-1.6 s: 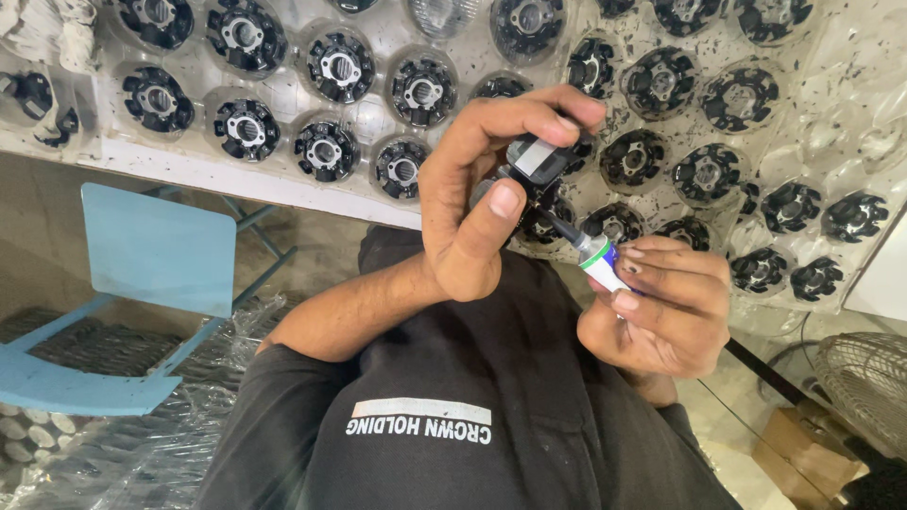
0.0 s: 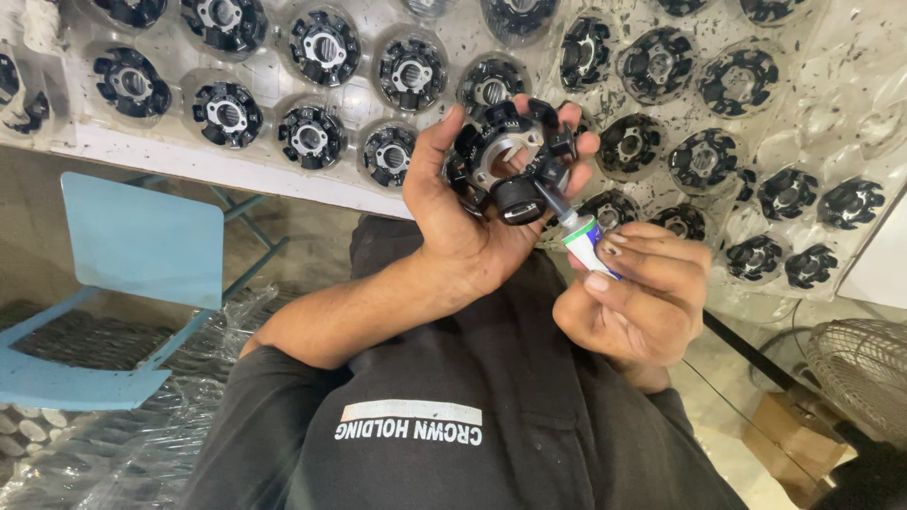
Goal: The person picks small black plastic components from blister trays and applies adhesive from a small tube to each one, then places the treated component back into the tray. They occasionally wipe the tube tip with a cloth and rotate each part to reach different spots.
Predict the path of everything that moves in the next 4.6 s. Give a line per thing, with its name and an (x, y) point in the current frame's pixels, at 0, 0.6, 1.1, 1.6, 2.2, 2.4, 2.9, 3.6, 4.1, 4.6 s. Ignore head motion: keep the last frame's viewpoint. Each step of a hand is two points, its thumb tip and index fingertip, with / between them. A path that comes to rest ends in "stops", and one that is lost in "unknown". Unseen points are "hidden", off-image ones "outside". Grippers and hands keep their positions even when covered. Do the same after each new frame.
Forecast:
small adhesive tube with black nozzle: (584, 244) (601, 212) (609, 199) (631, 191) (622, 222) (611, 256) (595, 263) (601, 264) (595, 260) (609, 256)
black stator ring with metal hub: (510, 160) (458, 55) outside stops
black stator ring with metal hub: (519, 7) (519, 7) outside (587, 105) (559, 104) (556, 158) (548, 180) (552, 168) (526, 175) (529, 175)
right hand: (586, 241)/(602, 270) (602, 218)/(646, 221) (612, 213)/(651, 213) (635, 203)/(671, 202) (609, 228)/(664, 250) (605, 254)/(650, 291) (583, 266)/(611, 302) (587, 267)/(610, 303) (587, 257)/(613, 296) (597, 261)/(625, 298)

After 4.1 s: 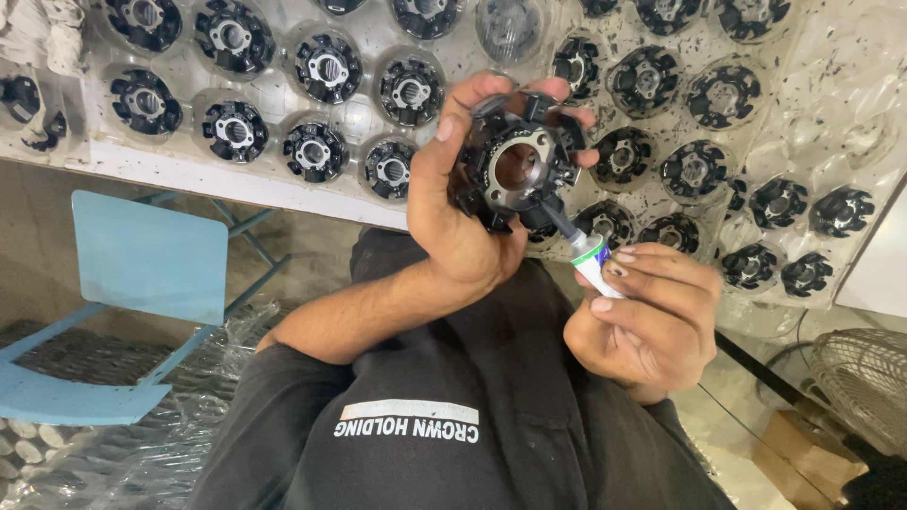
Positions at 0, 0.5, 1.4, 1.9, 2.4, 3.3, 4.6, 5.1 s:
small adhesive tube with black nozzle: (592, 262) (606, 258) (589, 231) (618, 241) (619, 180) (580, 176) (684, 321) (627, 303)
black stator ring with metal hub: (425, 10) (425, 10) (425, 10) (425, 10) (425, 10) (425, 10) (649, 130) (696, 178)
black stator ring with metal hub: (519, 163) (524, 171) (513, 149) (512, 75) (512, 22) (512, 22) (723, 193) (700, 241)
clear blister tray of stator rings: (327, 74) (327, 74) (327, 74) (327, 74) (327, 74) (346, 68) (526, 111) (662, 83)
right hand: (585, 260)/(611, 296) (594, 263)/(623, 298) (592, 231)/(614, 263) (614, 249)/(651, 274) (613, 196)/(641, 176) (559, 139)/(569, 156) (670, 304)/(675, 316) (605, 267)/(600, 272)

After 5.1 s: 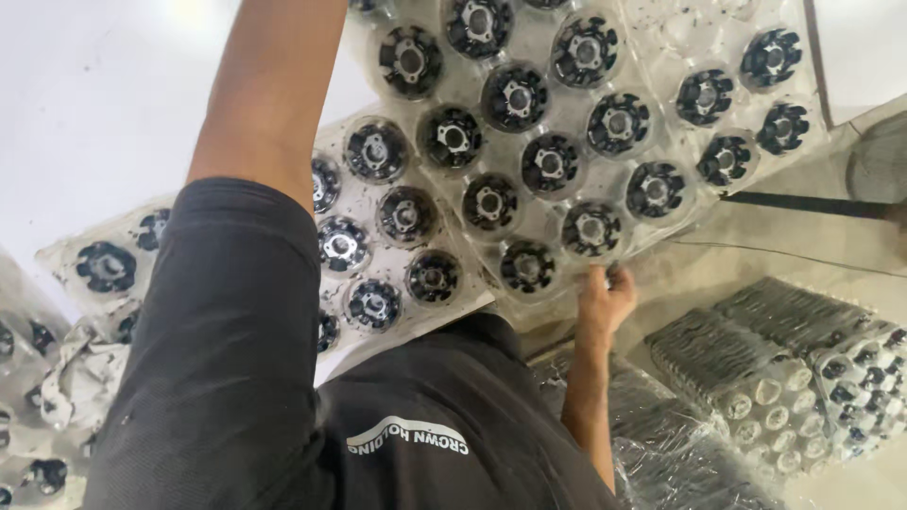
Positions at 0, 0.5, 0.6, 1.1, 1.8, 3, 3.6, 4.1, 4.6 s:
small adhesive tube with black nozzle: (639, 275) (596, 280) (591, 281) (563, 252) (434, 269) (361, 260) hidden hidden outside
black stator ring with metal hub: (656, 190) (638, 208) stops
clear blister tray of stator rings: (516, 98) (519, 109) (521, 109) (518, 45) stops
stained white cloth: (82, 382) (82, 382) (82, 382) (82, 382) (127, 346) hidden outside stops
clear blister tray of small black coils: (35, 404) (35, 404) (35, 404) (35, 404) (35, 404) (35, 404) (39, 315) (58, 294) (1, 344)
bunch of small black coils: hidden hidden hidden hidden (5, 502) (5, 502) (5, 502) (5, 502) outside
bunch of small black coils: hidden hidden hidden hidden (59, 467) (59, 467) (59, 467) (59, 467) (29, 472)
bunch of small black coils: hidden hidden hidden hidden hidden hidden (120, 433) (120, 433) (66, 504)
right hand: (598, 251)/(598, 257) (573, 264)/(566, 274) (575, 269)/(569, 281) (544, 253)/(552, 247) (415, 274)/(420, 264) (326, 254)/(333, 247) unknown

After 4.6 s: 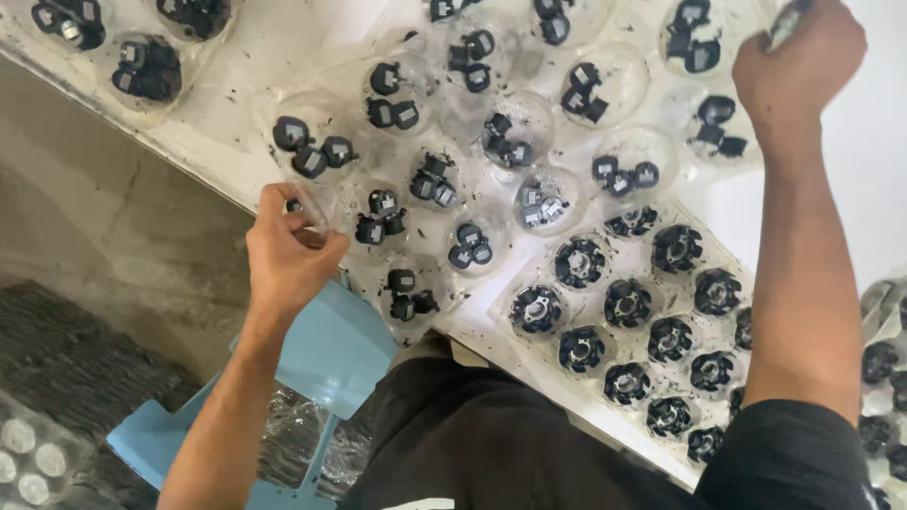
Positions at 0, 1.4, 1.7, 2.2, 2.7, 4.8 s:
small adhesive tube with black nozzle: (784, 25) (712, 407) (519, 274) (334, 121) (293, 84) (299, 44)
clear blister tray of small black coils: (510, 139) (666, 341) stops
bunch of small black coils: (312, 146) (627, 223) (627, 223) (627, 223) (646, 230) hidden
bunch of small black coils: (390, 96) (679, 269) stops
bunch of small black coils: (380, 217) (583, 284) stops
bunch of small black coils: (408, 295) (536, 343) stops
left hand: (340, 235)/(308, 200) (577, 331)/(580, 307) (482, 287)/(493, 258) (333, 135)/(328, 121) (296, 89)/(281, 82) (303, 57)/(294, 52)
right hand: (785, 53)/(804, 28) (690, 374)/(712, 394) (501, 267)/(515, 262) (505, 239)/(540, 229) (631, 230)/(666, 223) unknown

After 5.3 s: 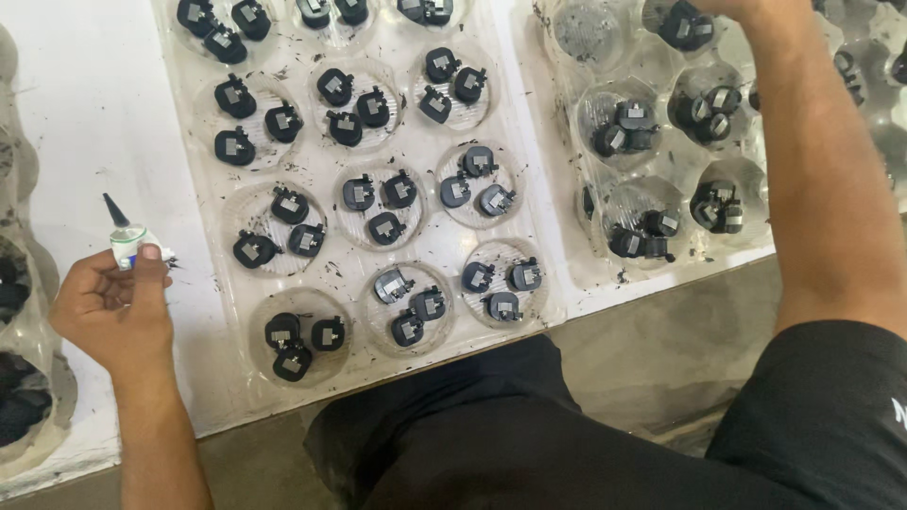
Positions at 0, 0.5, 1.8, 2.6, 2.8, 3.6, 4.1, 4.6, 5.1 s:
small adhesive tube with black nozzle: (129, 244) (127, 239) (146, 240) (137, 236) (134, 235) (149, 247) (137, 254) (165, 247) (188, 250)
bunch of small black coils: (683, 24) (665, 14) hidden hidden hidden hidden hidden hidden hidden
left hand: (150, 257)/(142, 266) (147, 251)/(141, 254) (160, 241)/(153, 242) (151, 238)/(142, 243) (151, 233)/(143, 235) (164, 258)/(153, 263) (156, 262)/(142, 267) (180, 255)/(168, 265) (203, 256)/(184, 258)

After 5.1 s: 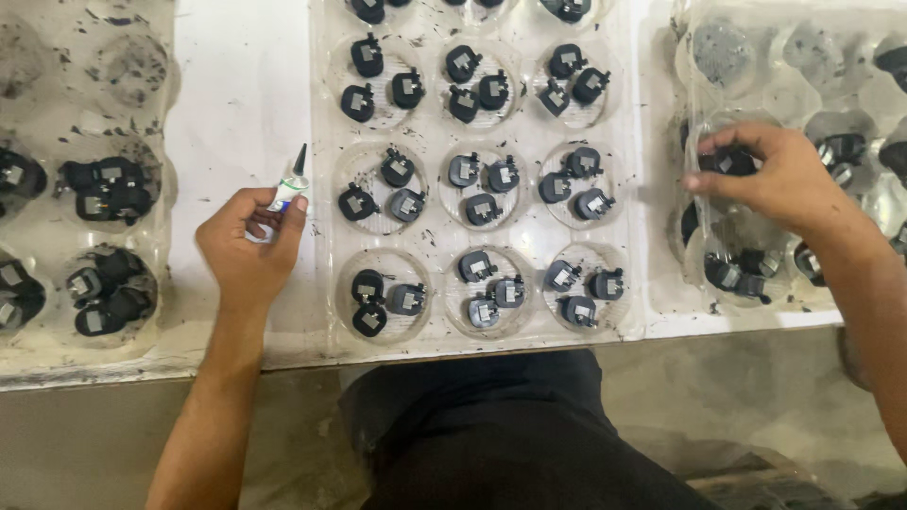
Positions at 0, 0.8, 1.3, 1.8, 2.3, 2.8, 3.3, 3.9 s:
small adhesive tube with black nozzle: (289, 191) (282, 186) (265, 185) (254, 175) (216, 180) (225, 173) (244, 177) (259, 166)
bunch of small black coils: (728, 160) outside hidden hidden hidden hidden hidden hidden
bunch of small black coils: (740, 272) (740, 272) (740, 272) (740, 272) (740, 272) (721, 243) (718, 233) (726, 230)
left hand: (301, 200)/(284, 198) (293, 194)/(281, 194) (278, 192)/(267, 198) (264, 186)/(256, 187) (229, 191)/(220, 195) (237, 186)/(231, 192) (255, 186)/(247, 191) (268, 174)/(258, 175)
right hand: (690, 179)/(706, 155) outside unknown

